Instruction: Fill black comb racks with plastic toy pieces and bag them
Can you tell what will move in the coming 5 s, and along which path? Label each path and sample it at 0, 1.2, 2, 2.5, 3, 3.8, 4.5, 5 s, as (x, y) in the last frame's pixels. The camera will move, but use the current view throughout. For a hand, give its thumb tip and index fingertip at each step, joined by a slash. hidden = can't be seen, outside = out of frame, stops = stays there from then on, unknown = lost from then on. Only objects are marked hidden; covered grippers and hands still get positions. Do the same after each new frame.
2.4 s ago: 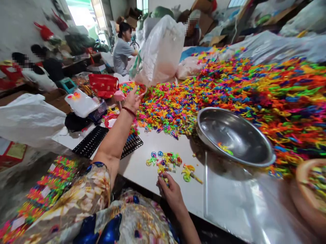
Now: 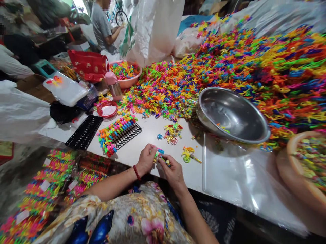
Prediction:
green toy bicycle: (158, 156) (167, 149) stops
orange toy bicycle with dark blue wheel: hidden (152, 121) (158, 146) (152, 155) (151, 157) (141, 154) (122, 141) (120, 143)
left hand: (157, 147)/(156, 151) (155, 120)/(153, 121) (159, 142)/(157, 145) (153, 147)/(152, 153) (151, 151)/(150, 157) (137, 156)/(139, 158) (112, 146)/(112, 136) (112, 147)/(111, 135)
right hand: (159, 158)/(157, 156) (174, 153)/(171, 149) (157, 154)/(158, 147) (158, 155)/(159, 150) (155, 159)/(155, 157) (143, 160)/(142, 159) (116, 144)/(116, 143) (117, 147)/(116, 149)

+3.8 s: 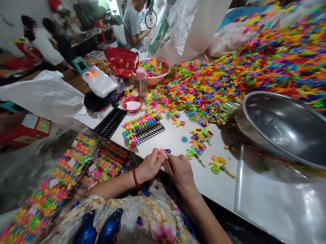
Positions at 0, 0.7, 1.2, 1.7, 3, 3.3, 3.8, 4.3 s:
black comb rack with colorful toys: (144, 129) (143, 126) (143, 124) (144, 123) (175, 134) (174, 135) (173, 131) (172, 131)
green toy bicycle: (193, 153) (193, 153) (193, 153) (193, 153) (193, 153) (194, 158) (168, 149) (168, 148)
orange toy bicycle with dark blue wheel: (165, 153) (145, 137) (142, 139) hidden hidden hidden hidden hidden
left hand: (162, 154)/(163, 157) (136, 140)/(138, 130) (136, 141)/(137, 129) (138, 139)/(142, 127) (169, 153)/(175, 144) (169, 152)/(174, 145) (166, 148)/(175, 136) (167, 149)/(176, 137)
right hand: (166, 160)/(164, 158) (139, 138)/(139, 138) (140, 141)/(138, 144) unknown

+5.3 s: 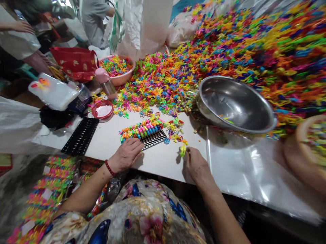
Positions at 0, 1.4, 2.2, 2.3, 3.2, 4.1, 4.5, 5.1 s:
yellow toy bicycle with red wheel: (177, 138) (175, 134) (147, 144) (147, 145) hidden hidden hidden hidden
yellow toy bicycle: hidden (167, 128) (167, 128) (167, 128) (170, 127) (146, 145) (148, 147) hidden
left hand: (141, 152)/(146, 145) (141, 152)/(146, 143) (140, 152)/(145, 138) (141, 152)/(145, 138) (145, 151)/(147, 140) (145, 150)/(147, 136) (147, 151)/(151, 139) (148, 149)/(152, 140)
right hand: (184, 153)/(182, 150) (179, 134)/(175, 131) (144, 144)/(145, 148) (145, 145)/(144, 148) (176, 128)/(173, 127) (144, 146)/(143, 145) (143, 145)/(140, 144) (179, 130)/(178, 130)

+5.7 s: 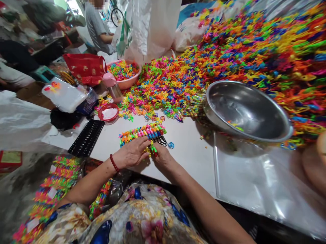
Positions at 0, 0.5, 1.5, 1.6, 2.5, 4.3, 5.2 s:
black comb rack with colorful toys: (144, 138) (144, 138) (135, 141) (131, 140) (125, 140) stops
left hand: (148, 153)/(152, 143) (152, 155)/(156, 142) (146, 153)/(145, 152) (141, 151)/(140, 150) (183, 122)/(186, 117) unknown
right hand: (149, 150)/(148, 150) (150, 149)/(145, 147) (204, 139)/(196, 138) (205, 138)/(197, 137) (178, 160)/(174, 155) (186, 168)/(182, 158) (184, 167)/(179, 162)

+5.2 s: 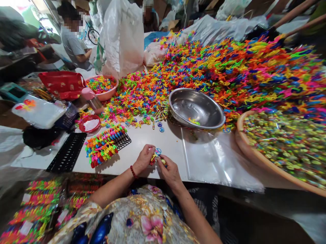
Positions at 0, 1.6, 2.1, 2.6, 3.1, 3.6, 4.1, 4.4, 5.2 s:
yellow toy bicycle with blue and red wheels: (156, 156) (164, 147) stops
red and yellow toy bicycle: hidden hidden hidden hidden (142, 127) (159, 150) (161, 152) (161, 152) (174, 147)
left hand: (156, 147)/(155, 150) (142, 128)/(142, 125) (141, 130)/(142, 128) (141, 126)/(142, 126) (145, 124)/(142, 125) (159, 141)/(158, 147) (161, 145)/(159, 151) (161, 145)/(158, 152) (152, 137)/(147, 133)
right hand: (158, 158)/(155, 156) (170, 156)/(168, 150) (164, 156)/(162, 154) (162, 159)/(158, 156) (162, 156)/(160, 152) (162, 153)/(161, 149) (163, 156)/(162, 152) (162, 158)/(161, 153) (173, 150)/(173, 145)

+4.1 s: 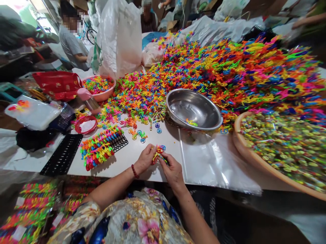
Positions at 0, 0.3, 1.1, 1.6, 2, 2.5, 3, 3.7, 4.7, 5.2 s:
red and yellow toy bicycle: (157, 155) (156, 155) (170, 149) (172, 147) (172, 147) (172, 147) (172, 147) (172, 147) (172, 147) hidden
green toy bicycle with blue wheels: (142, 136) (142, 136) (140, 134) (140, 135) (139, 142) (148, 145) (145, 147) (147, 154) (160, 144) (163, 146)
orange and yellow toy bicycle: (133, 132) (133, 132) (133, 132) (133, 132) (133, 132) (133, 132) (133, 132) (133, 132) (132, 126) (143, 146)
left hand: (157, 146)/(156, 152) (157, 147)/(155, 153) (148, 139)/(144, 134) (137, 134)/(138, 132) (142, 143)/(141, 140) (144, 143)/(145, 138) (145, 143)/(144, 143) (147, 146)/(147, 148) (140, 132)/(138, 128) (145, 147)/(143, 144)
right hand: (159, 158)/(158, 154) (159, 160)/(157, 155) (170, 151)/(169, 146) (151, 131)/(149, 130) (155, 131)/(153, 131) (149, 150)/(151, 149) (151, 151)/(150, 146) (151, 154)/(151, 153) (160, 152)/(158, 148) (161, 123)/(158, 122)

